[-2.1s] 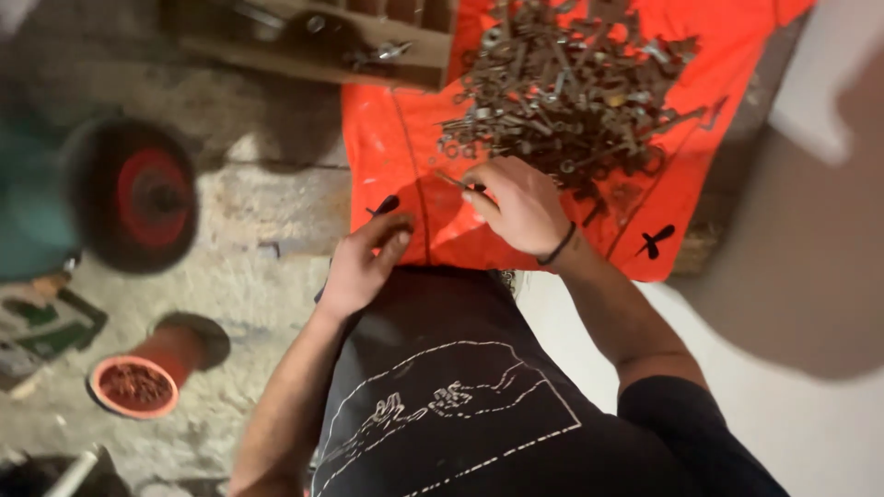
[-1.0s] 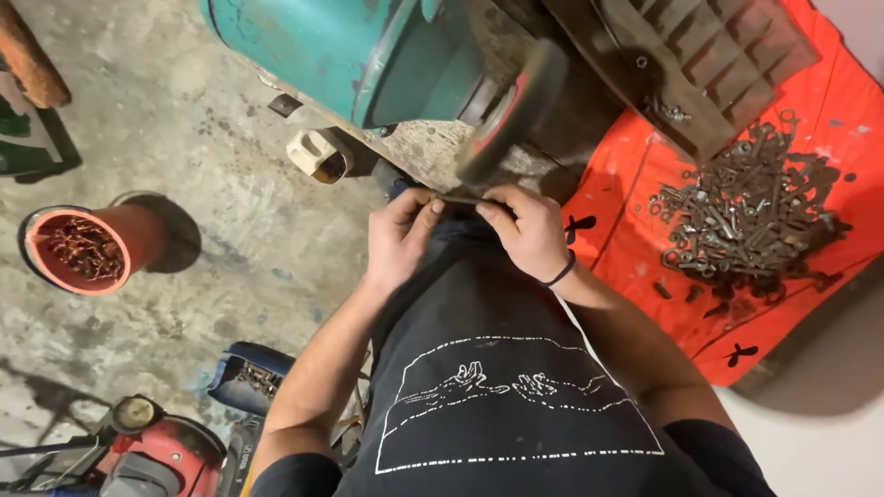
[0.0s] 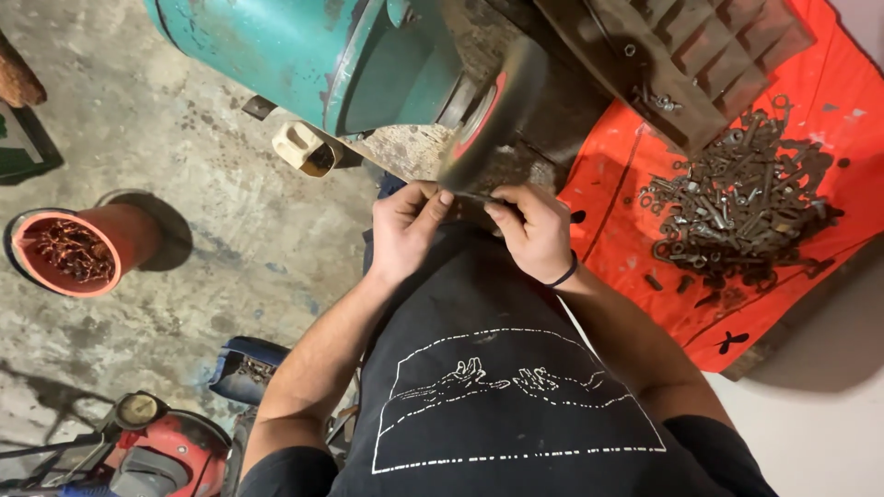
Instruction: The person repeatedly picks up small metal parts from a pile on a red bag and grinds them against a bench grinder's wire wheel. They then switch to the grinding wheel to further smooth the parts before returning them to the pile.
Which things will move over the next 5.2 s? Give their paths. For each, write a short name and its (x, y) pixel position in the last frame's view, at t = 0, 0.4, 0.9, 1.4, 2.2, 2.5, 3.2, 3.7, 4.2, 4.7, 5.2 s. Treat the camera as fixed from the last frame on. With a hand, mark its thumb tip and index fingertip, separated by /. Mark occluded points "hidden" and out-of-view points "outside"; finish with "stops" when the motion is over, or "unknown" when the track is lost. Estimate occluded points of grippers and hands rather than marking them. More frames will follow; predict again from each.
long thin metal rod: (471, 196) (459, 193) (464, 196) (465, 191) (467, 194) (474, 208) (462, 201) (477, 198) (479, 195) (473, 222) (445, 212)
left hand: (446, 196)/(448, 202) (433, 192)/(439, 198) (440, 195)/(443, 205) (440, 190)/(445, 195) (439, 195)/(442, 206) (451, 209)/(446, 222) (449, 206)/(450, 214) (460, 200)/(460, 216) (462, 197)/(461, 209) (441, 231)/(447, 214) (448, 227)/(440, 198)
right hand: (489, 204)/(498, 196) (475, 199)/(485, 193) (483, 200)/(494, 193) (484, 195)/(499, 195) (491, 196)/(493, 199) (489, 208)/(494, 211) (479, 200)/(476, 196) (490, 200)/(488, 195) (492, 200)/(495, 191) (473, 230)/(472, 214) (453, 218)/(457, 207)

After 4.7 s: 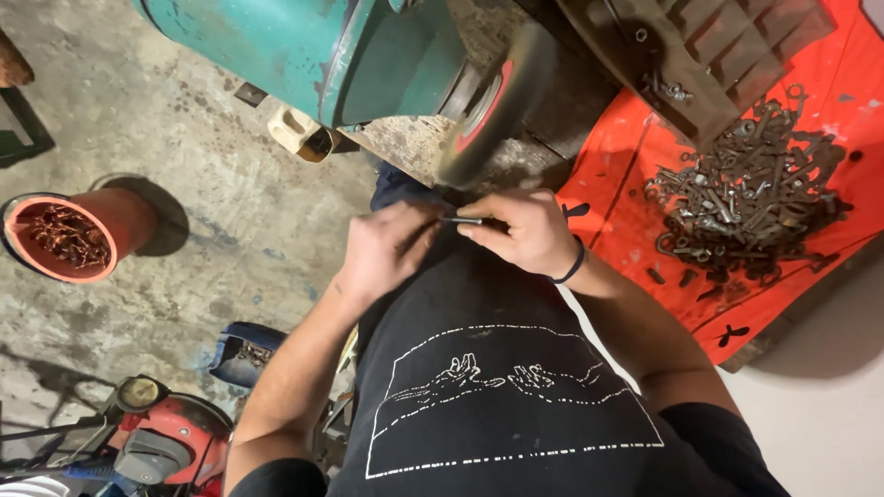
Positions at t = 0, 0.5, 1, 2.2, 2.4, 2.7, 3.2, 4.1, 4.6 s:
long thin metal rod: (466, 220) (434, 209) (445, 193) (444, 189) (443, 187) (446, 189) (448, 196) stops
left hand: (432, 228)/(439, 210) (440, 224)/(431, 193) (433, 192)/(437, 189) (435, 188)/(429, 184) (436, 187)/(430, 182) (437, 188)/(429, 188) (446, 202)/(448, 200) stops
right hand: (465, 227)/(464, 211) (444, 215)/(449, 203) (453, 203)/(454, 186) (470, 185)/(462, 210) (472, 182)/(463, 204) (470, 185)/(478, 214) (454, 208)/(462, 198) (479, 189)/(491, 222) (458, 198)/(459, 205)

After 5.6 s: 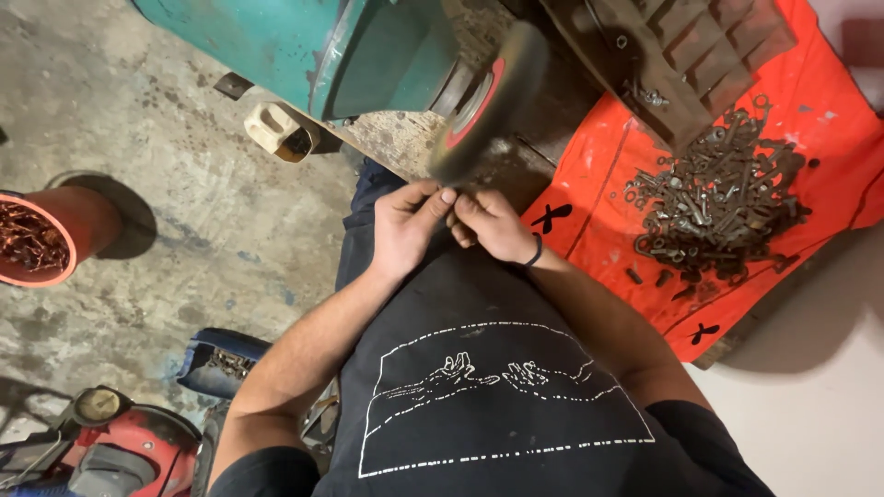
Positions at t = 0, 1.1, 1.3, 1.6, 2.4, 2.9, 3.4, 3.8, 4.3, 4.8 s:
long thin metal rod: (454, 192) (559, 42) (580, 12) (569, 3) outside outside hidden hidden hidden hidden
steel bolt: hidden hidden hidden hidden hidden hidden (609, 217) (552, 246) (549, 238) (545, 236)
steel hex nut: hidden hidden hidden hidden hidden hidden (603, 211) (547, 245) (542, 237) (541, 237)
left hand: (450, 194)/(455, 202) (422, 207)/(418, 190) (430, 225)/(431, 201) (423, 221)/(425, 196) (406, 221)/(403, 198) (407, 225)/(413, 205) (506, 236)/(520, 203) (523, 250)/(533, 235) (520, 241)/(520, 230) (520, 240)/(516, 230)
right hand: (458, 200)/(445, 205) (553, 124)/(554, 119) (573, 40)/(575, 24) (576, 34)/(577, 38) outside (612, 182)/(612, 179) (597, 220)/(607, 207) (543, 257)/(553, 229) (572, 268)/(560, 254) (614, 256)/(564, 227)

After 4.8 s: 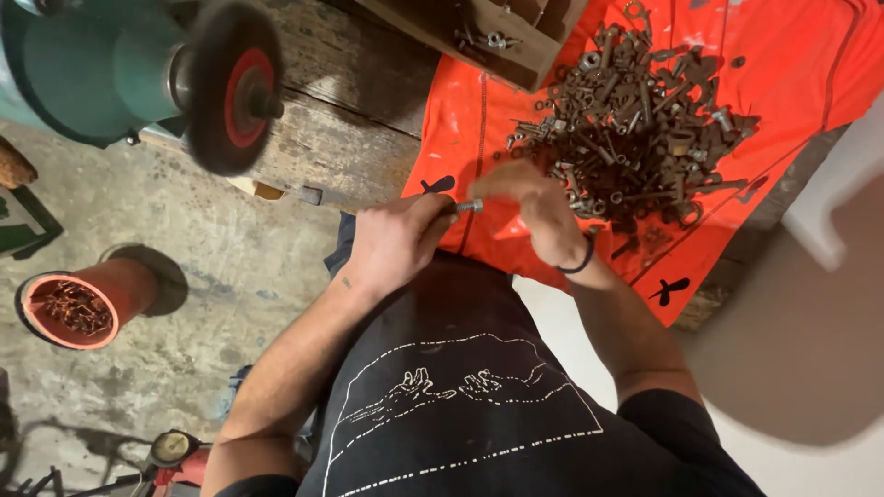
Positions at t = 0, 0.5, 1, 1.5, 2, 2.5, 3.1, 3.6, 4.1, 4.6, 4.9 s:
steel bolt: (461, 207) (464, 207) (465, 205) (471, 221) (445, 195) (481, 180) stops
steel hex nut: (477, 206) (480, 204) (481, 202) (508, 220) (479, 189) (378, 200) (355, 198) stops
left hand: (451, 219)/(443, 210) (450, 218)/(444, 208) (452, 217)/(446, 209) (455, 213)/(448, 245) (457, 205)/(450, 174) (374, 215)/(364, 201) (342, 212)/(341, 206) (335, 204)/(337, 202) (335, 203)/(331, 198) (319, 205)/(325, 204) (333, 212)/(331, 203)
right hand: (539, 203)/(491, 186) (547, 194)/(498, 181) (517, 184)/(492, 165) (503, 227)/(506, 228) (489, 190)/(482, 172) (395, 199)/(390, 195) (376, 193)/(368, 191) (381, 184)/(379, 182) (378, 189)/(374, 188) (373, 187)/(369, 193) (375, 191)/(372, 196)

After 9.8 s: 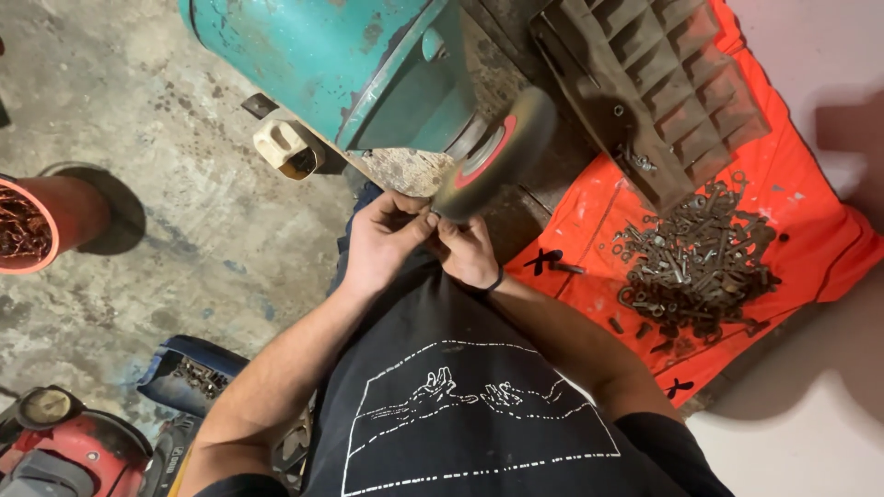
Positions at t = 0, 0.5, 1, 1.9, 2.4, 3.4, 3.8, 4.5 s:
steel hex nut: (434, 214) (443, 225) (452, 236) hidden hidden (463, 261) (541, 254) (669, 241)
left hand: (430, 220)/(426, 210) (429, 217)/(424, 213) (446, 242)/(455, 224) (449, 229)/(445, 216) (450, 226)/(439, 220) (451, 268)/(439, 258) (478, 294)/(503, 279) (560, 278)/(571, 260)
right hand: (448, 221)/(434, 218) (446, 219)/(433, 217) (453, 244)/(445, 240) (454, 231)/(446, 240) (457, 232)/(439, 233) (460, 261)/(450, 257) (482, 294)/(484, 280) (656, 239)/(669, 227)

